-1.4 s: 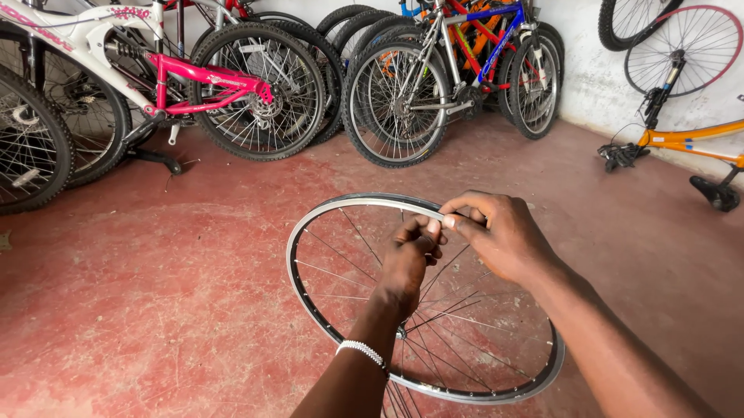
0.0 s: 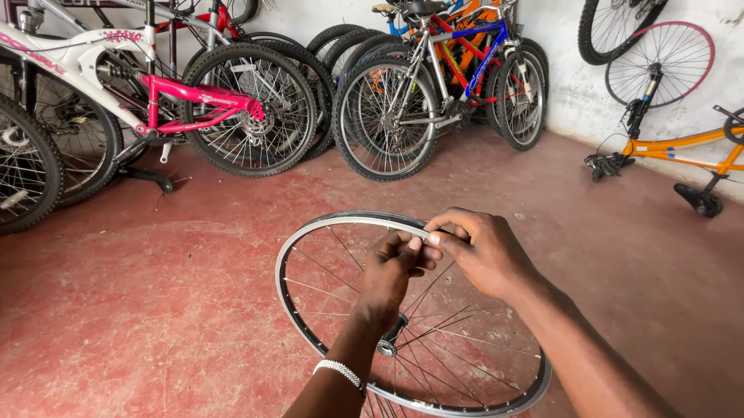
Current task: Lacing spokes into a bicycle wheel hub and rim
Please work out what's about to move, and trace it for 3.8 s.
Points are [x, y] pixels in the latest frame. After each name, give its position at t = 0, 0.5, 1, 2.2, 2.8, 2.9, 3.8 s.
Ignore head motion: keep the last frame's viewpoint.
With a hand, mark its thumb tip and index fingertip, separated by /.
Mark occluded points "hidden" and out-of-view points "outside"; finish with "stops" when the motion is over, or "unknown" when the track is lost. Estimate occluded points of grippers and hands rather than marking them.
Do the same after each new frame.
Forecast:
silver bicycle wheel rim with hub and spokes: [414, 315] [414, 315] [412, 315] [407, 315] [402, 314] [399, 311] [398, 305]
left hand: [417, 239]/[424, 240] [420, 239]/[426, 245] [427, 244]/[421, 239] [417, 243]/[417, 245] [407, 238]/[413, 244] [399, 237]/[406, 242] [379, 305]/[383, 311]
right hand: [441, 240]/[429, 234] [440, 241]/[425, 236] [439, 239]/[426, 234] [430, 241]/[417, 236] [425, 242]/[416, 235] [432, 221]/[424, 216] [480, 280]/[496, 275]

